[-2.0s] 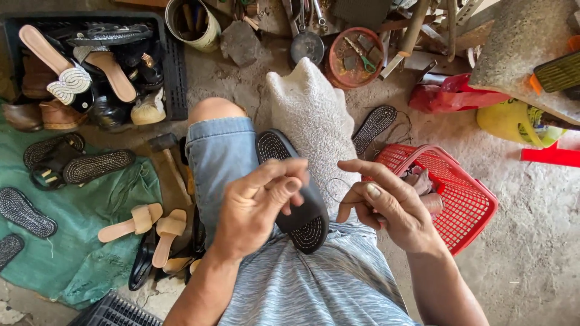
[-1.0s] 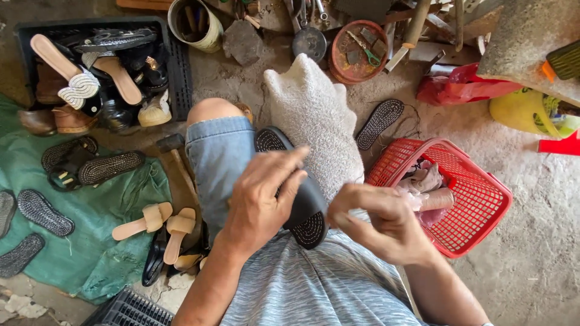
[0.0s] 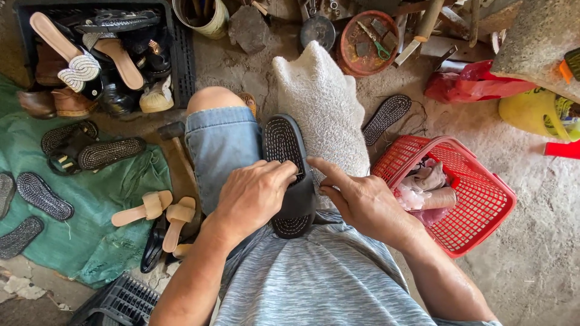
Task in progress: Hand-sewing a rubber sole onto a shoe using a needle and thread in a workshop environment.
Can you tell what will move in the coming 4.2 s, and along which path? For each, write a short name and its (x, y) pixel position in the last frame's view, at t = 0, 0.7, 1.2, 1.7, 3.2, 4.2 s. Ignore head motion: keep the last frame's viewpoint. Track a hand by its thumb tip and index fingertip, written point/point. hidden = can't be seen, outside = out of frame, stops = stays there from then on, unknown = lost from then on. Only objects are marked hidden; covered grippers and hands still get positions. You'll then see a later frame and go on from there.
black rubber slide sandal: (289, 176) (288, 178) (292, 173) (312, 192) (316, 188) (316, 188)
sewing awl with metal needle: (293, 176) (203, 193) (241, 180) (292, 179) (112, 214) (275, 262)
thin black thread: (283, 172) (246, 182) hidden hidden hidden (349, 168)
left hand: (289, 173)/(294, 175) (233, 195)/(194, 198) (264, 177)/(266, 153) (297, 186)/(295, 175) (123, 205)/(127, 197) (302, 275)/(311, 271)
right hand: (326, 191)/(316, 164) (330, 187)/(302, 162) (306, 219)/(327, 162) (343, 221)/(338, 177) (406, 188)/(392, 182) (372, 181)/(371, 162)

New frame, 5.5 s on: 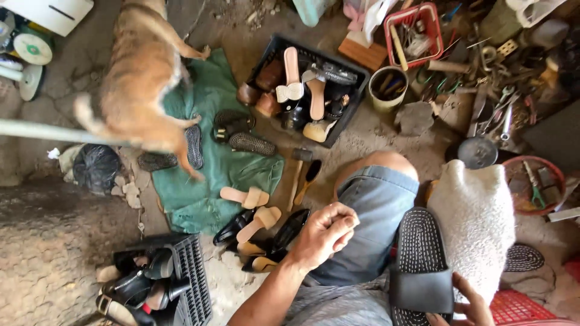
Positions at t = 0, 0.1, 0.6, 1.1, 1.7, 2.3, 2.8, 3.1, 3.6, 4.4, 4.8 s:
sewing awl with metal needle: (333, 223) (331, 219) (332, 218) (318, 211) (349, 212) (357, 210) (392, 244) (418, 270) (439, 278) (439, 273) (423, 269)
left hand: (353, 223)/(354, 225) (350, 219)/(352, 222) (348, 220)/(351, 222) (337, 205)/(340, 204) (356, 225)/(358, 202) (363, 223)/(364, 199) (362, 227)/(370, 207) (405, 280)/(433, 260) (418, 290)/(445, 275) (419, 281)/(445, 267) (426, 272)/(456, 268)
right hand: (429, 316)/(459, 277) (430, 314)/(456, 275) (433, 306)/(446, 280) (436, 307)/(458, 293) (437, 308)/(456, 290) (440, 312)/(456, 290) (444, 323)/(456, 289) (460, 315)/(474, 291) (459, 311)/(466, 288) (450, 311)/(464, 289) (455, 322)/(465, 288)

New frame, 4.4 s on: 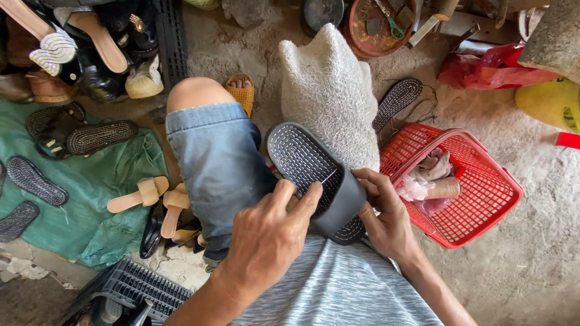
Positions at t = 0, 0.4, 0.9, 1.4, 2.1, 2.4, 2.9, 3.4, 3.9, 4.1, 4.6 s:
black rubber slide sandal: (318, 183) (324, 186) (304, 189) (316, 181) (301, 213) (307, 206) (311, 203) (304, 200) (298, 205) (303, 209) (304, 200)
sewing awl with metal needle: (315, 190) (305, 190) (287, 179) (302, 188) (304, 189) (305, 189) (309, 185) (298, 186) (291, 189) (276, 195) (253, 197)
thin black thread: hidden hidden hidden hidden hidden (348, 203) (330, 184) hidden hidden hidden hidden
left hand: (303, 209)/(316, 181) (310, 190)/(331, 170) (288, 182)/(290, 169) (302, 189)/(297, 186) (303, 197)/(301, 191) (303, 191)/(297, 188) (305, 185)/(303, 187) (310, 191)/(293, 184) (308, 192)/(270, 195) (287, 201)/(252, 206) (269, 194)/(235, 207)
right hand: (353, 203)/(357, 173) (362, 207)/(358, 172) (344, 200)/(346, 164) (402, 134)/(401, 122) (365, 208)/(357, 192) (369, 227)/(368, 224) (341, 192)/(333, 182) (355, 195)/(329, 171) (341, 197)/(322, 175) (347, 205)/(324, 185) (356, 216)/(339, 200)

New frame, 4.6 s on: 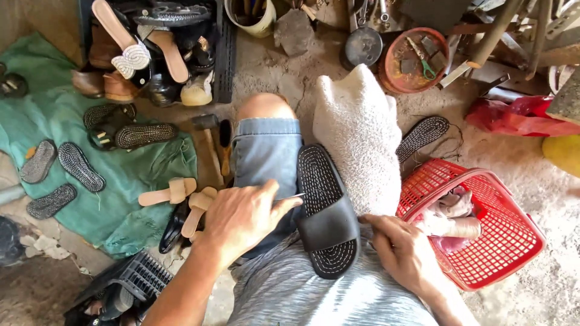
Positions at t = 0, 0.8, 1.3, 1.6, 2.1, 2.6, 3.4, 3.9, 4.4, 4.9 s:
black rubber slide sandal: (327, 211) (309, 217) (309, 217) (318, 216) (320, 212) (322, 211) (321, 215) (321, 215) (369, 189) (367, 185)
sewing awl with metal needle: (281, 200) (269, 210) (292, 198) (302, 202) (299, 195) (229, 215) (249, 210) (242, 212) (306, 196) (369, 203)
thin black thread: hidden (302, 199) (314, 195) (323, 201) (320, 186) (279, 209) hidden hidden hidden hidden
left hand: (296, 200)/(263, 207) (289, 210)/(265, 218) (296, 198)/(305, 186) (298, 199)/(309, 183) (303, 202)/(300, 199) (252, 221)/(251, 228) (267, 207)/(266, 216) (269, 211)/(266, 205) (293, 222)/(302, 193) (348, 229)/(368, 198)
right hand: (375, 234)/(360, 216) (315, 192)/(311, 187) (325, 201)/(326, 183) (338, 256)/(353, 226) (342, 247)/(353, 218) (346, 249)/(358, 203) unknown

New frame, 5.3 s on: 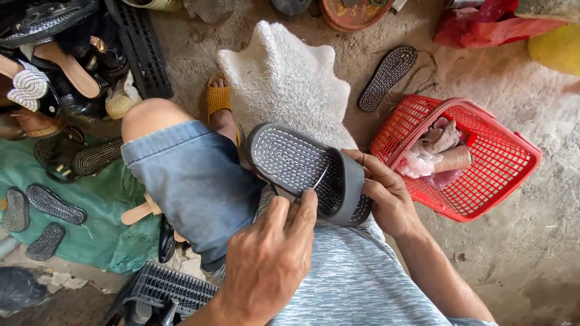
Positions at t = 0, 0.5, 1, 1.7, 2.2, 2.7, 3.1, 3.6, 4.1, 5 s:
black rubber slide sandal: (309, 174) (307, 172) (299, 177) (288, 194) (269, 212) (277, 218) (274, 220) (275, 218) (269, 216) (245, 232)
sewing awl with metal needle: (313, 189) (313, 186) (305, 188) (271, 204) (266, 206) (276, 203) (279, 199) (275, 198) (258, 197) (221, 207)
thin black thread: hidden hidden hidden hidden hidden (319, 218) (303, 202) hidden hidden (248, 200)
left hand: (303, 226)/(312, 189) (303, 221)/(313, 185) (291, 216)/(301, 186) (272, 206)/(292, 185) (253, 215)/(268, 204) (271, 207)/(269, 204) (276, 196)/(270, 201) (278, 201)/(269, 197) (282, 193)/(235, 197) (241, 204)/(202, 216)
right hand: (364, 187)/(346, 154) (359, 188)/(344, 154) (347, 200)/(341, 164) (335, 220)/(320, 181) (373, 193)/(385, 197) (342, 240)/(334, 238) (317, 212)/(305, 198) (323, 223)/(295, 204) (324, 221)/(296, 203) (254, 209)/(250, 192)

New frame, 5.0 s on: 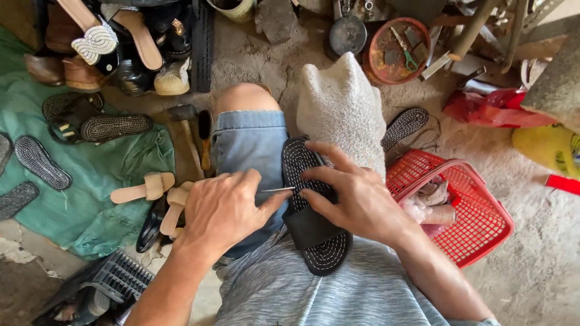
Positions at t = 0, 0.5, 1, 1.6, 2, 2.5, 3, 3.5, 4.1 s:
black rubber slide sandal: (316, 206) (296, 211) (312, 209) (303, 211) (305, 215) (325, 197) (327, 196) (334, 195) (320, 203)
sewing awl with metal needle: (266, 191) (272, 193) (258, 204) (296, 202) (308, 200) (302, 192) (302, 191) (303, 190) (308, 197)
thin black thread: (300, 187) (294, 186) (310, 193) (325, 200) (325, 200) (319, 193) (320, 192) (321, 190) (325, 198)
left hand: (289, 191)/(245, 196) (287, 190)/(295, 178) (278, 206)/(269, 221) (289, 197)/(295, 198) (299, 193)/(301, 196) (292, 189)/(290, 190) (308, 194)/(308, 191) (294, 192)/(290, 194) (299, 190)/(296, 190)
right hand: (312, 194)/(309, 180) (297, 190)/(291, 184) (324, 238)/(344, 192) (395, 205)/(395, 223) (375, 236)/(374, 208) (355, 227)/(355, 196) (356, 230)/(355, 201) (361, 226)/(359, 206) (350, 236)/(361, 252)

